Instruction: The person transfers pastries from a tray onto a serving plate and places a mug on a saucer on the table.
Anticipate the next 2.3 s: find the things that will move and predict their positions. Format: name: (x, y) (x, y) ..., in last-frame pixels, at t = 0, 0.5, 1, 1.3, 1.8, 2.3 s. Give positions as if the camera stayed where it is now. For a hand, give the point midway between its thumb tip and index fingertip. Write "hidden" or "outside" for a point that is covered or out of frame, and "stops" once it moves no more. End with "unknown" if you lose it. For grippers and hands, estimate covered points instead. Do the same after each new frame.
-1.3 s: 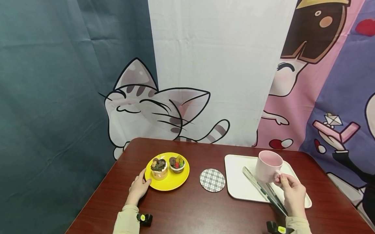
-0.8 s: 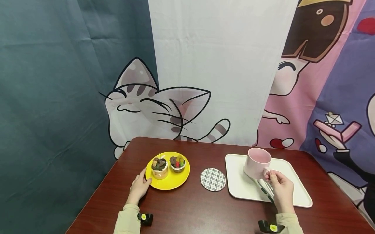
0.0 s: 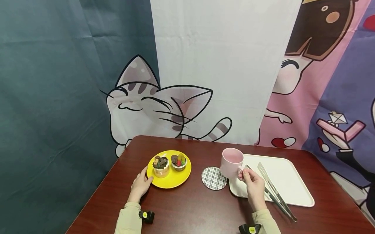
pink mug: (231, 164) (220, 166) (215, 170) stops
right hand: (242, 171) (231, 174) (225, 177) (225, 179) stops

